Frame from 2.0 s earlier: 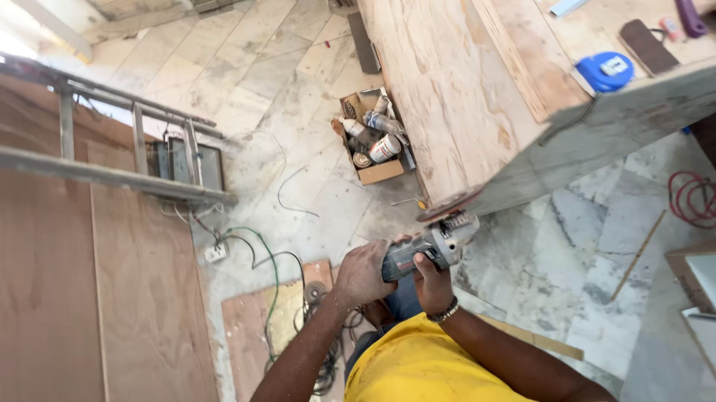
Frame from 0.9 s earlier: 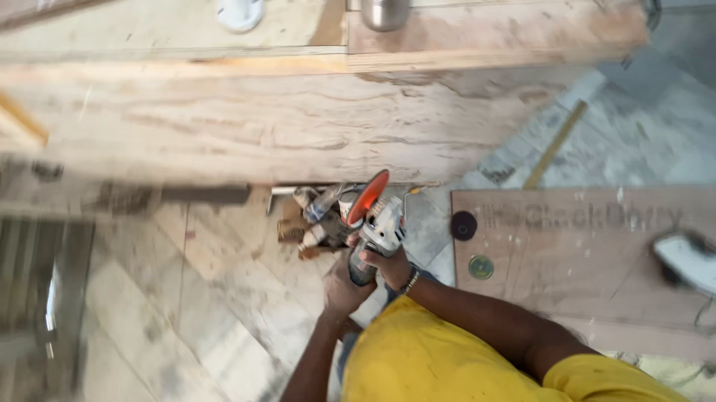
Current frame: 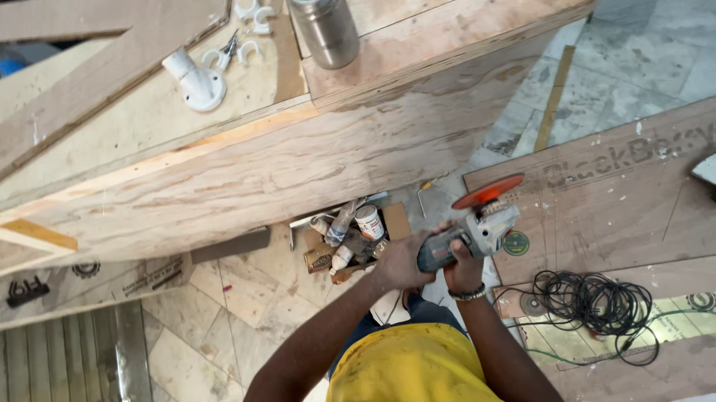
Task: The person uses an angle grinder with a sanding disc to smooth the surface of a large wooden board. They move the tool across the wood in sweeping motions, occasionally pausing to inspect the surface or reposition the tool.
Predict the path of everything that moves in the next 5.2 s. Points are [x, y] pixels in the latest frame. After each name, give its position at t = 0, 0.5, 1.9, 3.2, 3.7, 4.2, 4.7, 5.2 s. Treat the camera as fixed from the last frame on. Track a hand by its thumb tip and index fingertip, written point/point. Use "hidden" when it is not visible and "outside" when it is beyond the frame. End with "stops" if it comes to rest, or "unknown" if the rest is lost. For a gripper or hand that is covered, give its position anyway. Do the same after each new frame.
angle grinder with orange sanding disc: [472, 231] [452, 146] [333, 149] [259, 191] [246, 184] [284, 232] [216, 229] [204, 173]
left hand: [431, 277]/[430, 237] [412, 199]/[403, 156] [300, 203]/[295, 165] [234, 241]/[229, 200] [288, 222]/[270, 191] [269, 256]/[259, 227] [224, 271]/[222, 234] [262, 211]/[250, 189]
right hand: [455, 244]/[456, 223] [423, 149]/[436, 140] [306, 157]/[323, 147] [227, 202]/[244, 187] [219, 208]/[231, 183] [259, 240]/[285, 220] [172, 250]/[201, 227] [144, 214]/[165, 197]

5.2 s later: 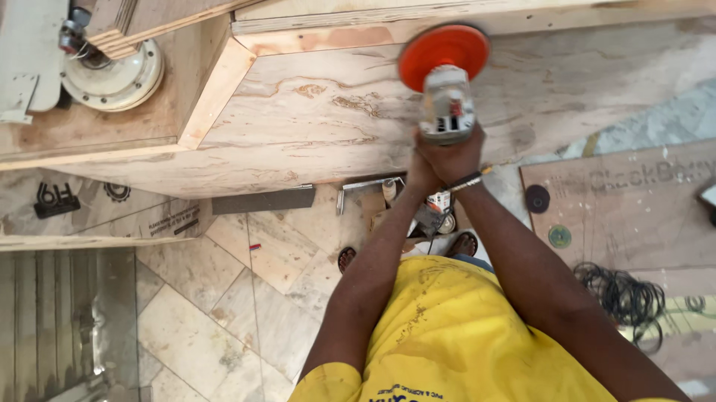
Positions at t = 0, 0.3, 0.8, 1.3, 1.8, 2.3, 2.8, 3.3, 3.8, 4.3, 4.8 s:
angle grinder with orange sanding disc: [446, 100] [488, 89] [544, 92] [453, 115] [372, 110] [486, 100] [582, 86] [583, 94] [472, 100] [603, 88] outside
left hand: [453, 161]/[444, 134] [487, 148]/[482, 124] [522, 161]/[501, 119] [461, 173]/[458, 144] [402, 157]/[396, 136] [483, 160]/[481, 140] [564, 152]/[550, 122] [555, 158]/[544, 126] [487, 154]/[473, 128] [590, 148]/[582, 124] [657, 163]/[637, 123]
right hand: [412, 133]/[436, 117] [454, 118]/[477, 103] [502, 112]/[533, 99] [420, 144]/[450, 119] [351, 142]/[382, 106] [457, 128]/[479, 115] [539, 112]/[570, 98] [540, 122]/[581, 98] [492, 140]/[514, 104] [598, 123]/[614, 104] [677, 109]/[682, 103]

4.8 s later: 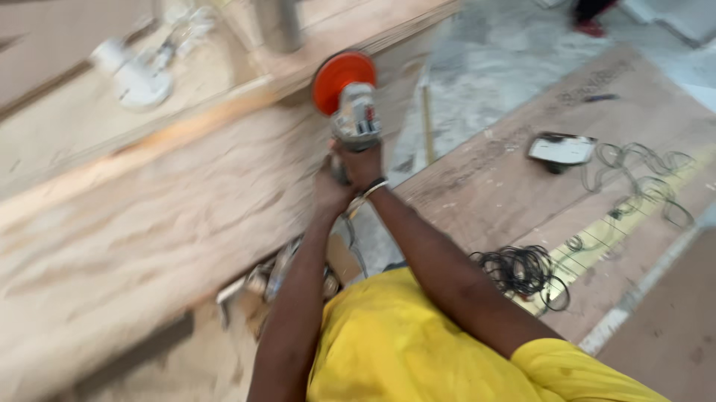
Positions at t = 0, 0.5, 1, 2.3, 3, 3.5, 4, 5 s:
angle grinder with orange sanding disc: [354, 112] [243, 193] [219, 181] [263, 174] [266, 149] [305, 139] [202, 200] [375, 96]
left hand: [364, 183]/[334, 158] [295, 217]/[269, 200] [287, 211]/[257, 194] [316, 208]/[292, 190] [309, 187]/[294, 172] [332, 194]/[308, 173] [270, 229]/[231, 213] [378, 160]/[350, 135]
right hand: [331, 145]/[341, 134] [231, 231]/[243, 195] [213, 222]/[224, 185] [255, 215]/[265, 190] [255, 189]/[267, 168] [287, 181]/[303, 157] [196, 242]/[207, 204] [353, 119]/[362, 110]

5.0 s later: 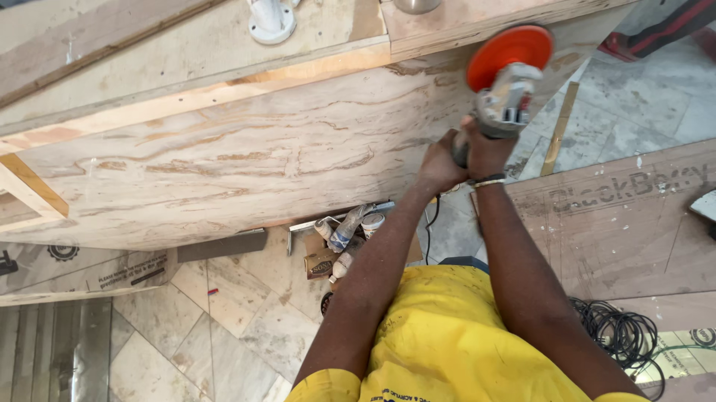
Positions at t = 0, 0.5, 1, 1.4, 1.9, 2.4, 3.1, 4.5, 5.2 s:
angle grinder with orange sanding disc: [503, 98] [388, 120] [431, 105] [465, 86] [570, 59] [441, 114] [448, 111] [416, 112] [521, 83]
left hand: [474, 171]/[456, 131] [426, 175]/[409, 144] [447, 166]/[440, 143] [475, 147]/[467, 128] [543, 142]/[518, 102] [467, 182]/[452, 149] [465, 173]/[460, 145] [439, 169]/[421, 144] [518, 148]/[507, 125]
right hand: [463, 118]/[480, 109] [379, 151]/[400, 127] [406, 138]/[425, 122] [442, 120]/[461, 108] [530, 91]/[551, 81] [439, 145]/[460, 117] [442, 129]/[465, 102] [409, 137]/[434, 111] [490, 107]/[507, 99]

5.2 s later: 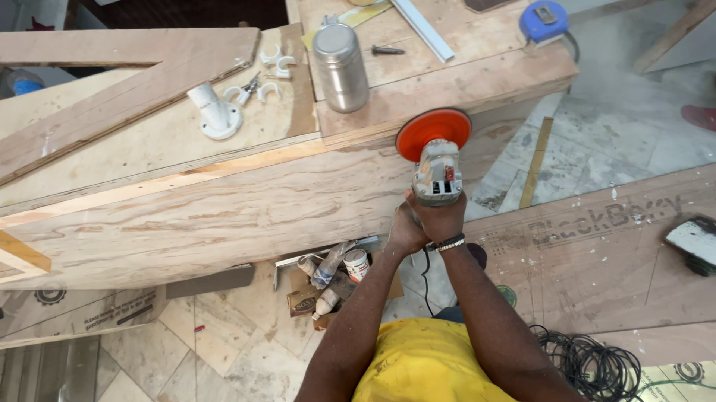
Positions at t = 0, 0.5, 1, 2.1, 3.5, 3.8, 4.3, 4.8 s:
angle grinder with orange sanding disc: [437, 168] [497, 146] [434, 173] [514, 279] outside outside outside [662, 156]
left hand: [442, 225]/[433, 201] [483, 214]/[460, 179] [409, 235]/[392, 203] [470, 325]/[464, 288] outside outside outside/[706, 203] outside/[693, 186]
right hand: [406, 193]/[424, 183] [466, 166]/[479, 157] [411, 188]/[422, 177] [486, 292]/[493, 277] outside outside [715, 162]/[700, 162] [660, 161]/[653, 169]

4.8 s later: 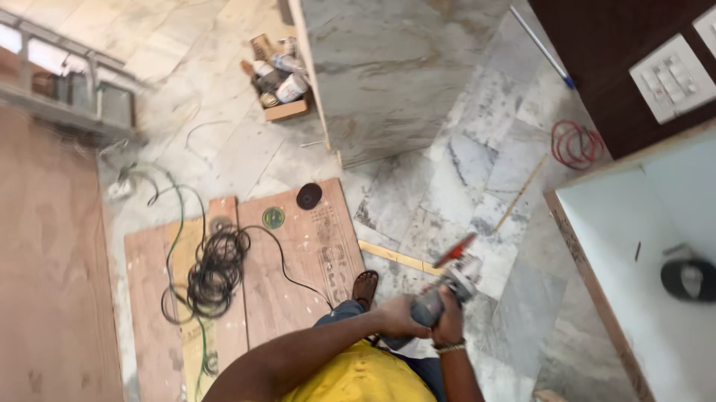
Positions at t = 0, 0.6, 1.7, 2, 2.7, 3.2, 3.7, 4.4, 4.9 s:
angle grinder with orange sanding disc: [450, 285] [424, 307] [457, 287] [465, 289] [470, 289] [483, 278] [472, 259] [348, 168] [211, 52]
left hand: [429, 336]/[419, 316] [448, 369]/[430, 349] [479, 351]/[453, 331] [485, 351]/[459, 330] [488, 347]/[460, 324] [500, 338]/[477, 320] [484, 315]/[463, 301] [356, 214]/[343, 196] [222, 90]/[211, 82]
right hand: [445, 288]/[437, 286] [418, 317]/[413, 313] [452, 299]/[445, 292] [459, 301]/[452, 291] [464, 294]/[458, 289] [477, 284]/[468, 282] [467, 263]/[458, 261] [349, 178]/[350, 175] [206, 60]/[214, 63]

